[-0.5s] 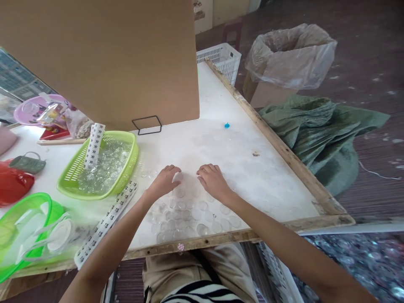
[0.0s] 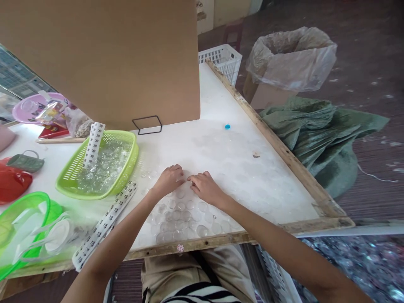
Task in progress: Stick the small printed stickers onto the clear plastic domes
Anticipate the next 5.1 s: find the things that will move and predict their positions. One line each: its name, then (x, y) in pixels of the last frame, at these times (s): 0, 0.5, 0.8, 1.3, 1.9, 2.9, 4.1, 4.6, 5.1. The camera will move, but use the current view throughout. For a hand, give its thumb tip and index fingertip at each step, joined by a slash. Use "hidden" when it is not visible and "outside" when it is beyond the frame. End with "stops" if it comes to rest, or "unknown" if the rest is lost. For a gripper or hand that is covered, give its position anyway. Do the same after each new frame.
left hand: (182, 179)/(183, 179) (187, 165)/(190, 162) (158, 167)/(167, 160) (164, 160)/(168, 157) (179, 169)/(180, 167) (169, 166)/(172, 163) (173, 169)/(176, 166) (163, 186)/(164, 178) (168, 192)/(171, 185)
right hand: (192, 184)/(189, 183) (195, 183)/(193, 183) (187, 177)/(184, 177) (174, 165)/(175, 168) (192, 166)/(189, 166) (179, 171)/(178, 171) (186, 175)/(181, 173) (177, 179)/(173, 177) (176, 192)/(173, 187)

